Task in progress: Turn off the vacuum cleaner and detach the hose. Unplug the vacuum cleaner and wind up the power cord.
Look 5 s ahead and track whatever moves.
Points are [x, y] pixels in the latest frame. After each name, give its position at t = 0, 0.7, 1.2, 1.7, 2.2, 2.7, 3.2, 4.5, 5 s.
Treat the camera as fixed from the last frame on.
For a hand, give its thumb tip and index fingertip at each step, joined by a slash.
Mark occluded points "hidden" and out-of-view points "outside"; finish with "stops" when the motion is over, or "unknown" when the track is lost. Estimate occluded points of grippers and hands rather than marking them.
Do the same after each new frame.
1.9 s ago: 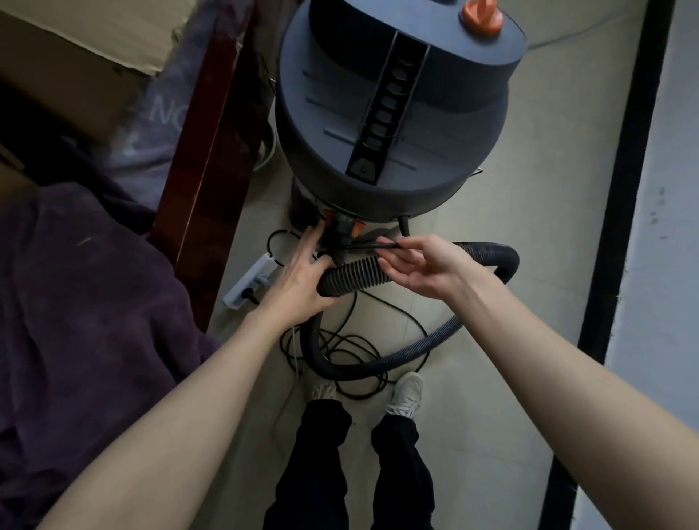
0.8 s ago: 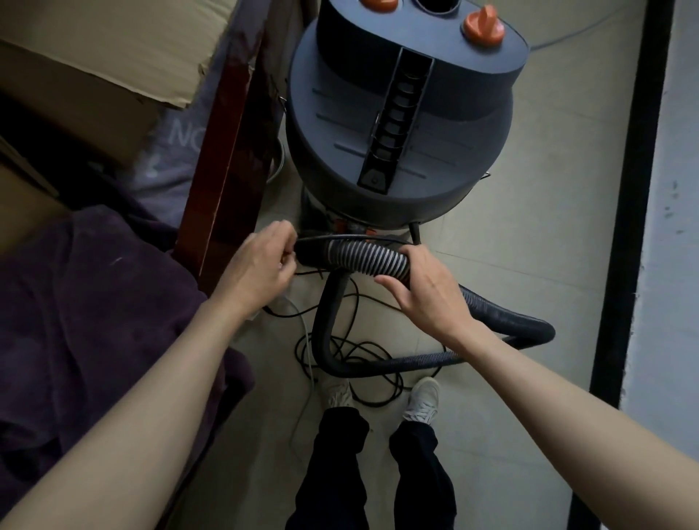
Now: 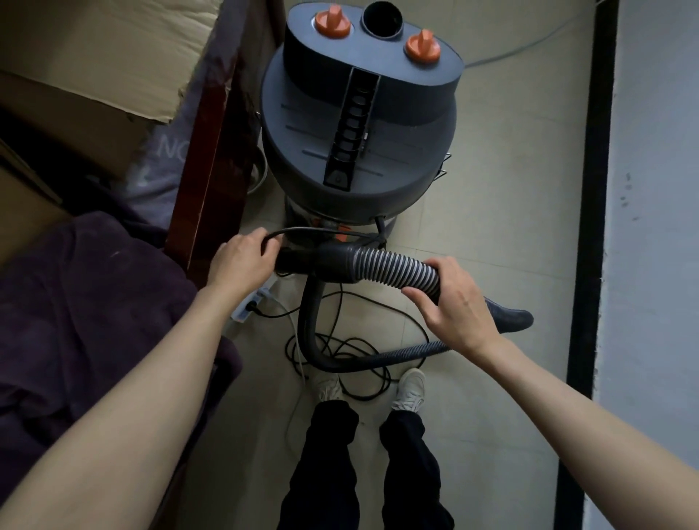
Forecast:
black ribbed vacuum hose: [491, 314] [474, 296] [497, 334] [425, 314] [433, 275] [446, 276] [449, 280] [309, 382] [309, 382]
left hand: [277, 233]/[271, 247] [274, 235]/[243, 242] [299, 238]/[284, 254] [311, 265]/[304, 270] [306, 228]/[300, 210] [308, 226]/[309, 205] [289, 234]/[315, 206] [299, 398]/[300, 371] [252, 363]/[248, 347]
right hand: [403, 287]/[422, 266] [445, 304]/[465, 284] [413, 299]/[436, 281] [329, 255]/[348, 245] [338, 227]/[357, 208] [382, 270]/[363, 227] [377, 266]/[358, 226] [375, 380]/[367, 362] [272, 358]/[270, 343]

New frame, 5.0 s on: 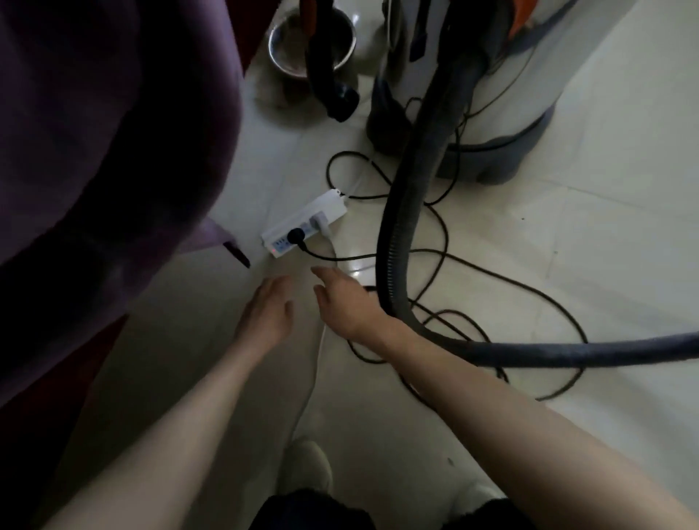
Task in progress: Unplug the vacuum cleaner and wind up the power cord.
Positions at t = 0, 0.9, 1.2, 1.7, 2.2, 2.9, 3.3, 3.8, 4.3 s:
black power cord: [453, 317] [438, 327] [438, 328] [443, 332] [445, 332] [415, 361] [417, 362] [364, 374] outside
white power strip: [305, 223] [327, 254] [325, 256] [292, 251] [291, 245] stops
left hand: [286, 301]/[284, 277] [311, 284]/[301, 269] [307, 277]/[296, 270] [282, 270]/[265, 268] [281, 289]/[281, 270] [337, 350]/[349, 340] [353, 398]/[356, 371] [355, 372]/[351, 365] outside
right hand: [321, 290]/[319, 269] [342, 282]/[343, 279] [338, 275]/[340, 277] [339, 294]/[341, 288] [347, 316]/[363, 297] [359, 398]/[368, 351] [380, 380]/[376, 372] [372, 377]/[375, 379] outside/[355, 527]

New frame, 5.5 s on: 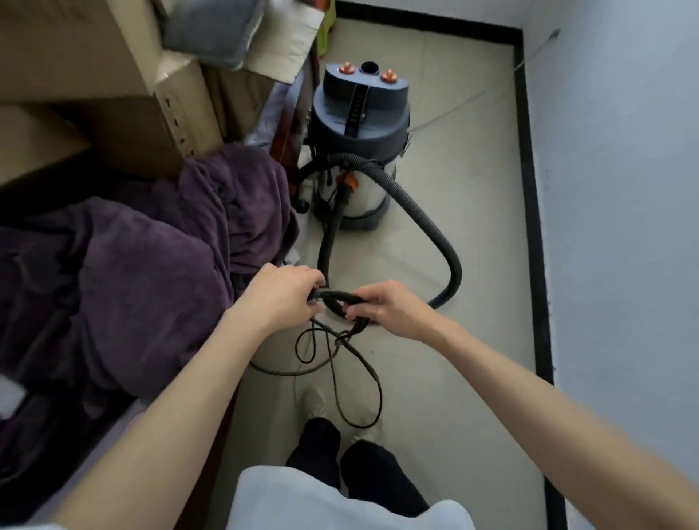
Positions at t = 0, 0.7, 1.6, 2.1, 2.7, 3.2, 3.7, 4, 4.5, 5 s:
black power cord: [341, 322] [430, 257] [480, 137] [490, 178] [464, 193] [434, 196] [430, 176] [488, 137] [510, 120] [526, 81]
left hand: [327, 298]/[326, 279] [418, 196]/[420, 206] [352, 96]/[336, 88] [514, 157]/[496, 182] [420, 111]/[405, 142] [346, 47]/[349, 94] [449, 113]/[467, 173] outside/[449, 58] [476, 110]/[478, 100] [558, 103]/[543, 114]
right hand: [348, 311]/[344, 313] [424, 238]/[425, 230] [484, 155]/[499, 175] [479, 122]/[498, 97] [445, 179]/[453, 207] [450, 109]/[415, 139] [524, 21]/[522, 113] [481, 91]/[494, 109] outside/[564, 44] outside

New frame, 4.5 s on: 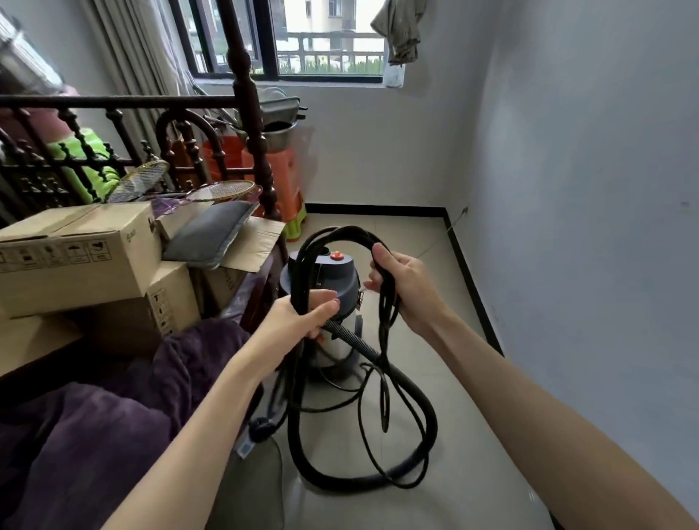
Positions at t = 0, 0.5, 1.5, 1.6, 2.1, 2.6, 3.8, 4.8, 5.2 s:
grey canister vacuum cleaner: [330, 293] [330, 293] [330, 293] [330, 293] [330, 293] [330, 293] [330, 293] [319, 289] [346, 281]
black power cord: [355, 306] [371, 279] [289, 214] [307, 220] [367, 239] [369, 227] [320, 248] [315, 271] [342, 265]
left hand: [334, 302]/[337, 296] [396, 288]/[393, 294] [313, 168]/[309, 186] [326, 197]/[326, 206] [381, 250]/[379, 256] [374, 220]/[379, 222] [313, 237]/[317, 234] [321, 283]/[308, 280] [353, 275]/[341, 275]
right hand: [370, 248]/[368, 268] [391, 220]/[377, 231] [417, 277]/[428, 278] [415, 255]/[420, 254] [389, 227]/[389, 223] [402, 210]/[400, 214] [329, 261]/[332, 260] [324, 269]/[316, 262] [353, 261]/[345, 256]

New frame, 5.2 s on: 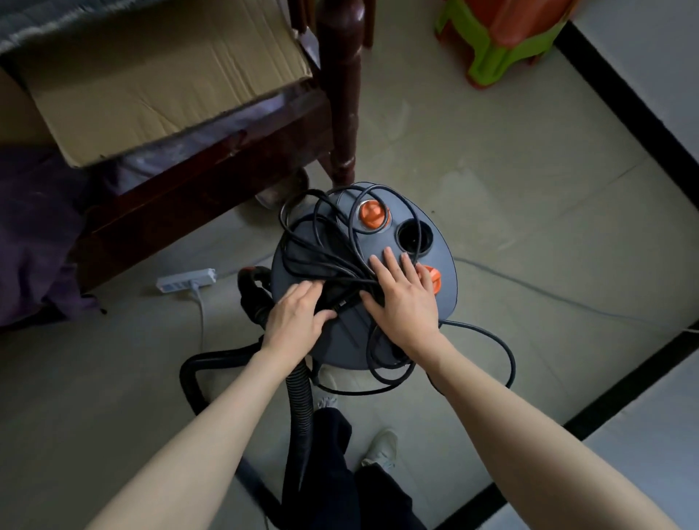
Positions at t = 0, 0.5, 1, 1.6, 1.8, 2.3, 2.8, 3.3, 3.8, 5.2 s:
grey canister vacuum cleaner: [364, 275] [376, 291] [374, 337] [420, 332] [419, 330] [422, 314] [451, 280] [459, 274] stops
black power cord: [341, 273] [368, 290] [364, 345] [418, 338] [443, 341] [452, 321] [485, 275] [493, 268] [491, 277] [487, 281]
left hand: [331, 314]/[318, 286] [365, 337]/[347, 311] [359, 409]/[343, 382] [428, 386]/[404, 368] [437, 374]/[455, 321] [435, 337]/[459, 295] [472, 290]/[493, 249] [482, 282]/[503, 242] [480, 282]/[504, 244] [458, 290]/[484, 256]
right hand: [363, 290]/[374, 256] [395, 309]/[399, 271] [397, 384]/[404, 344] [462, 355]/[471, 315] [457, 354]/[464, 313] [461, 335]/[468, 296] [500, 287]/[501, 249] [511, 286]/[527, 269] [499, 294]/[509, 286] [524, 272]/[479, 264]

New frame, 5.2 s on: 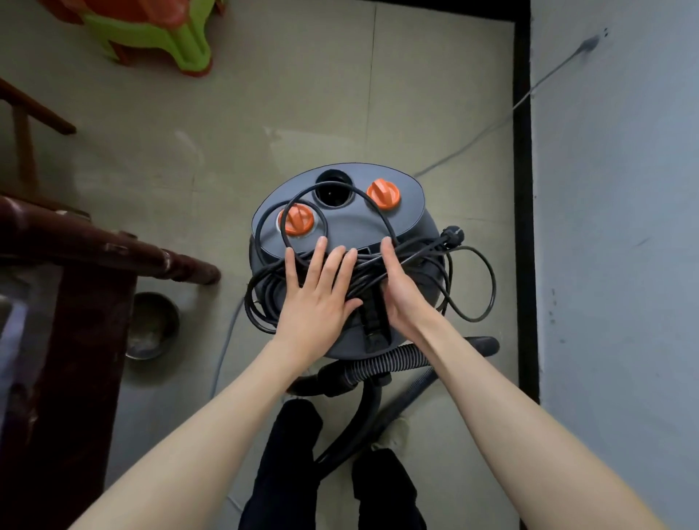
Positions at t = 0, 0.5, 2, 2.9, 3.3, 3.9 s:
grey canister vacuum cleaner: [344, 260] [342, 258] [291, 61] outside outside outside
black power cord: [363, 268] [355, 266] [298, 30] outside outside outside
left hand: [351, 299]/[339, 252] [350, 297]/[331, 244] [307, 51]/outside outside outside outside
right hand: [377, 237]/[345, 258] [367, 236]/[344, 268] outside/[318, 40] outside outside outside

